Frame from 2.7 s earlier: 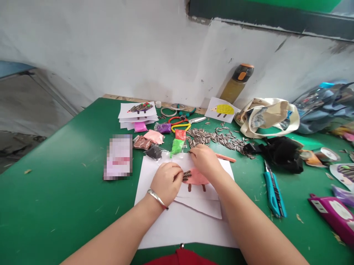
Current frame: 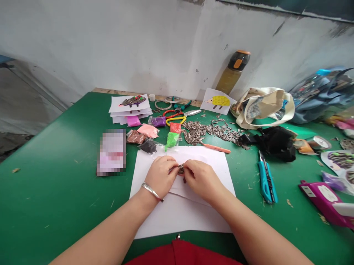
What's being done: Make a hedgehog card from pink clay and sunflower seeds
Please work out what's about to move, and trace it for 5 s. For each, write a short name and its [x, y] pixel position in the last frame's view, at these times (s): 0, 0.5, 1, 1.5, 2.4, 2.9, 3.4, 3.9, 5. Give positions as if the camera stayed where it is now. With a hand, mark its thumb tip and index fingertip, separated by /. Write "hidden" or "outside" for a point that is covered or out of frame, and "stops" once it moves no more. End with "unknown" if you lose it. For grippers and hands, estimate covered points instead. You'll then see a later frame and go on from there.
striped sunflower seed: hidden hidden hidden hidden hidden hidden hidden [199, 139] [184, 169]
right hand: [188, 170]/[186, 176] [192, 167]/[192, 174] [190, 169]/[191, 175] [190, 168]/[190, 177] [195, 166]/[194, 173] [193, 167]/[192, 174] [201, 137]/[196, 138] [203, 144]/[198, 147] [190, 172]/[186, 176]

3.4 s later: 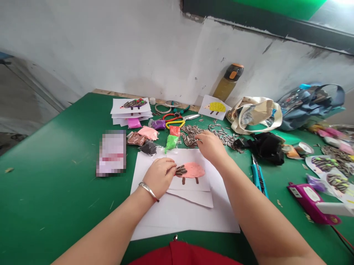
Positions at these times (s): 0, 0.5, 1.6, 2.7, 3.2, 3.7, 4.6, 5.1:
striped sunflower seed: hidden [198, 142] [183, 170] stops
left hand: [174, 166]/[179, 169] [175, 168]/[180, 171] [177, 173]/[181, 172] [179, 171]/[181, 171] stops
right hand: [200, 140]/[195, 141] [201, 147]/[197, 150] [189, 173]/[186, 177] [192, 173]/[190, 179] [190, 174]/[187, 181] [191, 172]/[189, 178] [190, 171]/[184, 174] [200, 151]/[193, 152]

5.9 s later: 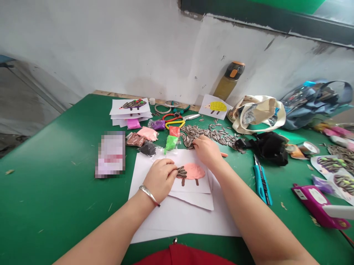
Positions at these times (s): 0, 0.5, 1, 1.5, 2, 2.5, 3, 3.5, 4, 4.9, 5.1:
striped sunflower seed: hidden [189, 154] [186, 163] [186, 165] stops
right hand: [197, 145]/[194, 148] [196, 154]/[190, 156] [193, 164]/[187, 163] [192, 164]/[187, 167] [191, 164]/[187, 168] [189, 164]/[185, 169] [191, 165]/[188, 166] [193, 164]/[190, 168] [192, 164]/[190, 170] [209, 153]/[203, 152] [213, 151]/[207, 150]

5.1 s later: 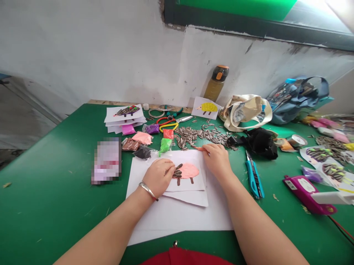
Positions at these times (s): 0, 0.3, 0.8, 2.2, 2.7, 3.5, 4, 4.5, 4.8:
right hand: [206, 150]/[201, 150] [210, 150]/[206, 150] [195, 146]/[192, 148] [187, 165]/[183, 169] [185, 167]/[181, 170] [183, 170]/[183, 175] [183, 169]/[182, 175] [186, 169]/[186, 176] [187, 167]/[187, 174]

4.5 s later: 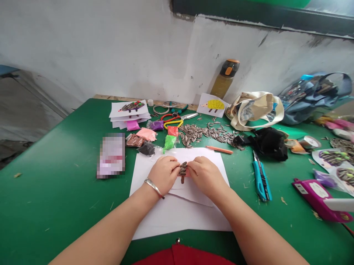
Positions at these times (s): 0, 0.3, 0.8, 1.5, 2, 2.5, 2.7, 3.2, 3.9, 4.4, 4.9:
right hand: [191, 166]/[190, 174] [191, 165]/[191, 172] [190, 166]/[190, 173] [191, 163]/[191, 170] [191, 165]/[191, 173] [196, 161]/[200, 169] [196, 160]/[198, 168] [197, 153]/[192, 159] [193, 147]/[187, 147] stops

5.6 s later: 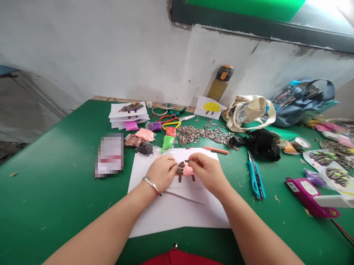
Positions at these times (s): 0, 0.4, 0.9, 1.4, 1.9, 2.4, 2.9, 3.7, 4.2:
striped sunflower seed: [187, 161] [185, 167] [184, 168] stops
right hand: [192, 162]/[188, 162] [192, 167]/[187, 169] [190, 167]/[185, 170] [188, 168]/[184, 172] [187, 168]/[184, 173] [188, 168]/[186, 173] [188, 168]/[190, 175] [189, 167]/[190, 174] [193, 151]/[191, 157]

